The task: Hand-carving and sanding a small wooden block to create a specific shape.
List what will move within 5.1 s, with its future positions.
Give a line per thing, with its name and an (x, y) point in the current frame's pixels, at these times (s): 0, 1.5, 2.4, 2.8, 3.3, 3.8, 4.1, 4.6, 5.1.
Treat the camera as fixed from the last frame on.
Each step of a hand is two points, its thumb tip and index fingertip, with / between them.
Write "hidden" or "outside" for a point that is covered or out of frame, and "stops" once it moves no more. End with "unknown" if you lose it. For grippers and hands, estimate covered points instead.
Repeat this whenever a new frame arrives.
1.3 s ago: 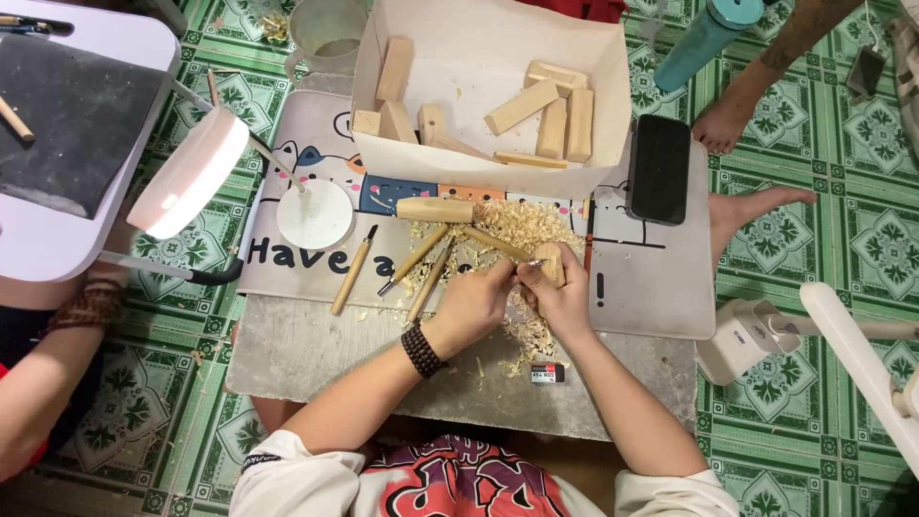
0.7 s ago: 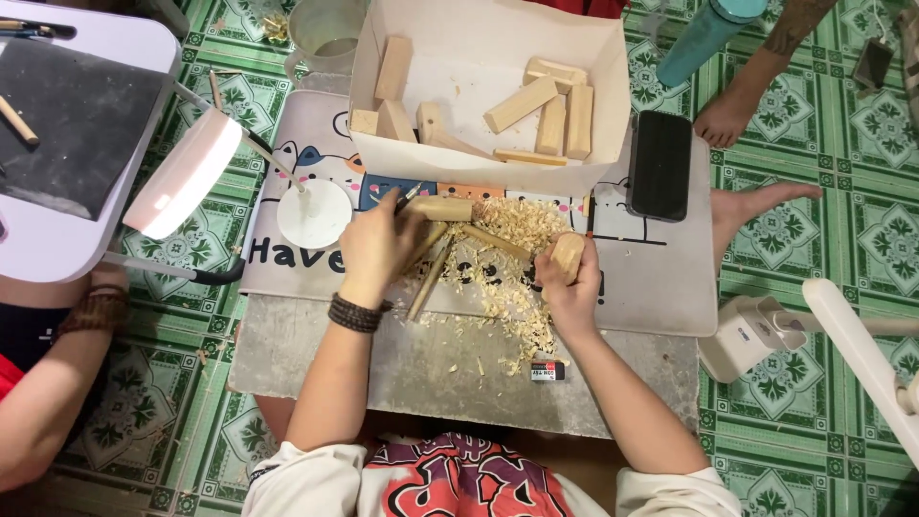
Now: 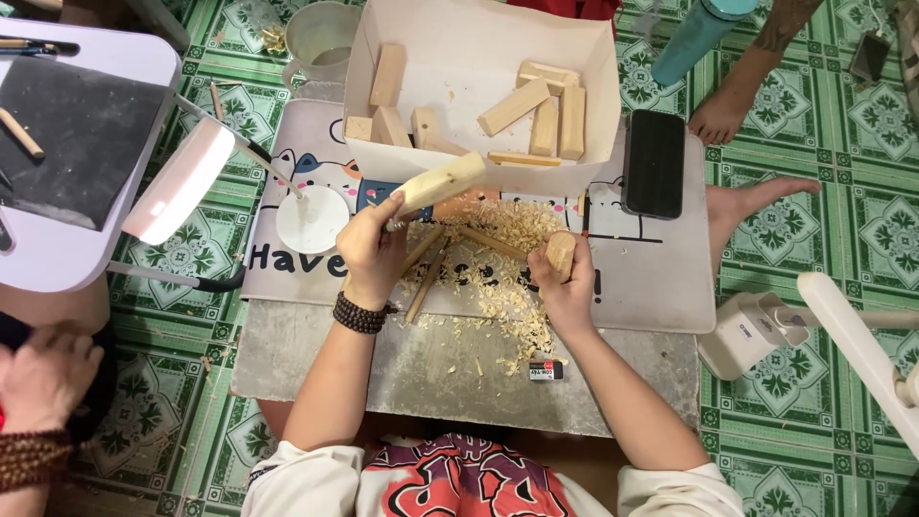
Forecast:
partly carved wooden block: (560, 254) (546, 259) (540, 261) (547, 255) (533, 257) (534, 252) (537, 253) (541, 262) (537, 262)
black-handled carving knife: (388, 223) (382, 205) (382, 211) (431, 264) (500, 257) (508, 269) stops
tapered wooden block: (438, 182) (422, 147) (445, 132) (445, 132) (445, 132) hidden hidden hidden hidden
left hand: (406, 201)/(403, 191) (399, 194)/(386, 170) (418, 201)/(401, 160) (424, 223)/(439, 209) (497, 263)/(497, 262) (499, 277)/(503, 268) stops
right hand: (535, 253)/(548, 240) (526, 262)/(537, 243) (524, 264)/(532, 244) (526, 264)/(536, 242) (506, 281)/(524, 238) (509, 271)/(524, 239) (509, 269)/(523, 249) (512, 264)/(525, 266) (513, 268)/(526, 266)

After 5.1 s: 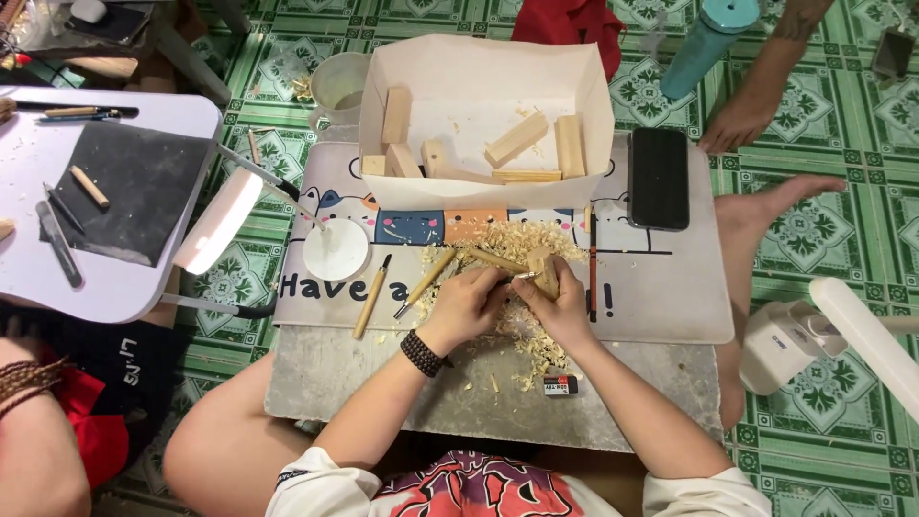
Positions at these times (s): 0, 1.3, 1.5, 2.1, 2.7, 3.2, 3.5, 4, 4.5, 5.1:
partly carved wooden block: (543, 271) (543, 271) (537, 275) (536, 275) (540, 271) (588, 266) (618, 234) (612, 230) (611, 228) (582, 239)
black-handled carving knife: (511, 279) (513, 283) (513, 282) (510, 283) (512, 276) (518, 299) (571, 388) (548, 349) (409, 235) (389, 285)
wooden-handled gouge: (427, 280) (427, 280) (427, 280) (427, 280) (427, 280) (427, 280) (427, 280) (427, 280) (427, 280) (417, 264)
left hand: (505, 285)/(506, 279) (505, 290)/(505, 282) (501, 287)/(505, 281) (508, 287)/(511, 277) (504, 281)/(507, 277) (508, 304)/(512, 294) (558, 370)/(572, 363) (535, 348)/(536, 335) (417, 244)/(400, 241) (406, 291)/(385, 292)
right hand: (519, 277)/(533, 276) (510, 288)/(534, 259) (506, 288)/(527, 264) (510, 288)/(525, 266) (509, 279)/(524, 260) (575, 248)/(573, 242) (589, 233)/(617, 222) (590, 233)/(609, 223) (591, 235)/(610, 223) (575, 256)/(592, 240)

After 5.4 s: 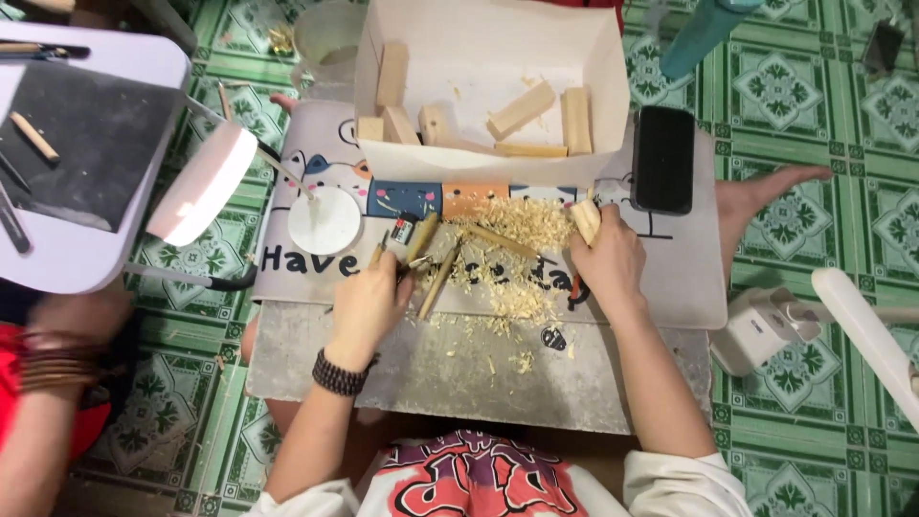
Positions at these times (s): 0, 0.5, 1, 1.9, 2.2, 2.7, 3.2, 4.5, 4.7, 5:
partly carved wooden block: (586, 221) (576, 209) (456, 202) (530, 362) (564, 320) (531, 333) (537, 325) (590, 297) (564, 285) (577, 311)
black-handled carving knife: (406, 269) (433, 281) (398, 280) (436, 373) (450, 304) (454, 308) (458, 316) (434, 283) (452, 261) (456, 285)
red pencil: (576, 280) (551, 271) (501, 266) (421, 257) stops
wooden-handled gouge: (421, 238) (421, 242) (414, 248) (387, 284) stops
left hand: (407, 279)/(391, 275) (442, 289)/(421, 283) (397, 291)/(384, 284) (469, 355)/(491, 369) (452, 314)/(476, 301) (472, 316)/(497, 308) (488, 316)/(501, 327) (448, 286)/(445, 315) (467, 267)/(462, 287) (459, 299)/(448, 325)
right hand: (579, 239)/(597, 223) (554, 230)/(569, 204) (453, 224)/(455, 193) (534, 398)/(511, 377) (537, 342)/(529, 315) (515, 359)/(505, 342) (513, 344)/(513, 325) (566, 319)/(567, 305) (540, 309)/(541, 292) (556, 342)/(552, 324)

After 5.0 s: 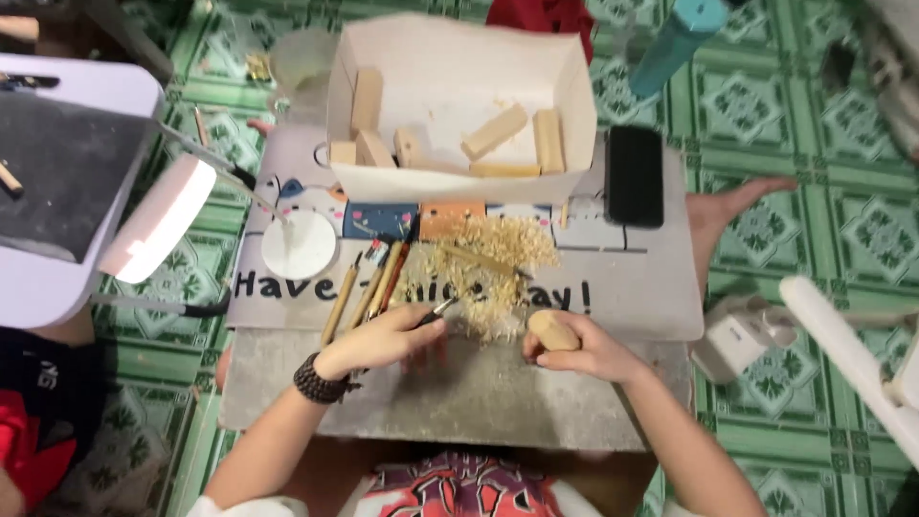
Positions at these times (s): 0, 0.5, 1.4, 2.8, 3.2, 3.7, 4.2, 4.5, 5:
partly carved wooden block: (553, 332) (538, 334) (541, 350) (549, 295) (539, 285) (508, 282) (511, 277) stops
black-handled carving knife: (435, 312) (444, 329) (443, 316) (461, 272) (464, 265) (475, 283) (481, 295) (483, 302) (493, 298)
left hand: (438, 325)/(429, 351) (453, 337)/(463, 366) (461, 316)/(479, 316) (483, 278)/(493, 292) (476, 265)/(479, 261) (471, 293)/(476, 283) (482, 306)/(475, 312) stops
right hand: (534, 363)/(529, 346) (523, 365)/(510, 345) (522, 364)/(519, 345) (522, 307)/(527, 291) (512, 280)/(520, 275) (476, 289)/(501, 256) (484, 288)/(508, 250) (487, 289)/(511, 242) (485, 301)/(506, 249)

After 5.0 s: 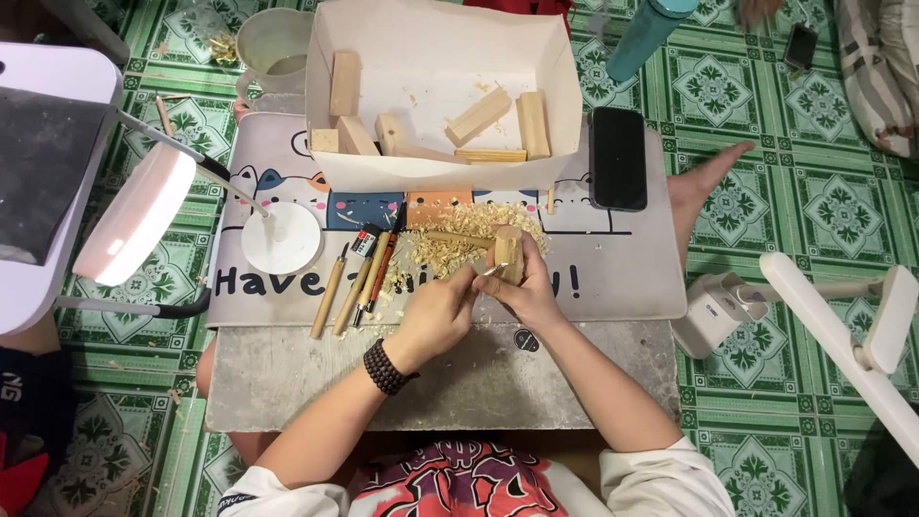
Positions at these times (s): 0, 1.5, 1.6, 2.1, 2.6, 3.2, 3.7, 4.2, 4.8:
right hand: (476, 280)/(496, 225) (477, 271)/(492, 230) (478, 270)/(493, 229) (481, 263)/(487, 265) (475, 269)/(489, 235) (481, 261)/(489, 245) (481, 265)/(493, 244) (482, 261)/(492, 248) (480, 261)/(504, 239)

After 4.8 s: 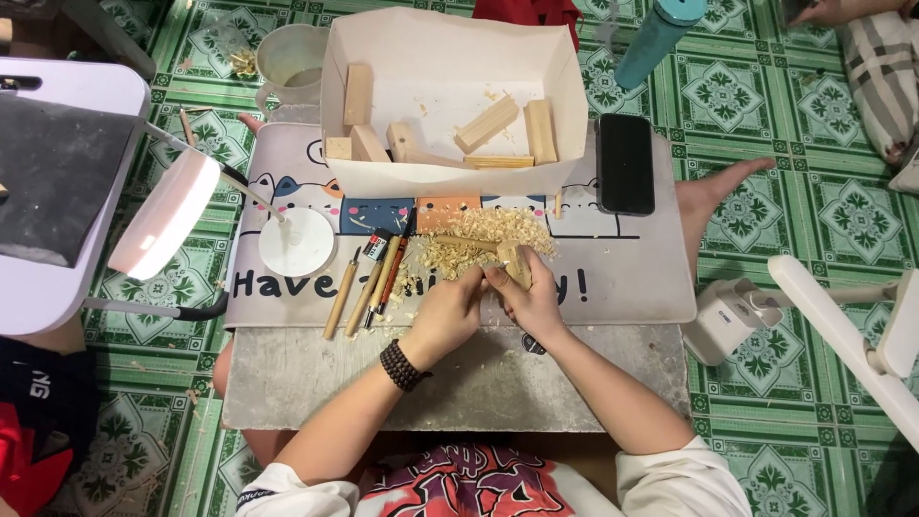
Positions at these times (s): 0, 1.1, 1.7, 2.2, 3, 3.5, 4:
right hand: (486, 266)/(510, 245) (490, 266)/(498, 233) (491, 272)/(497, 255) (490, 272)/(503, 255) (483, 265)/(507, 281) (487, 267)/(503, 245) (486, 269)/(505, 276)

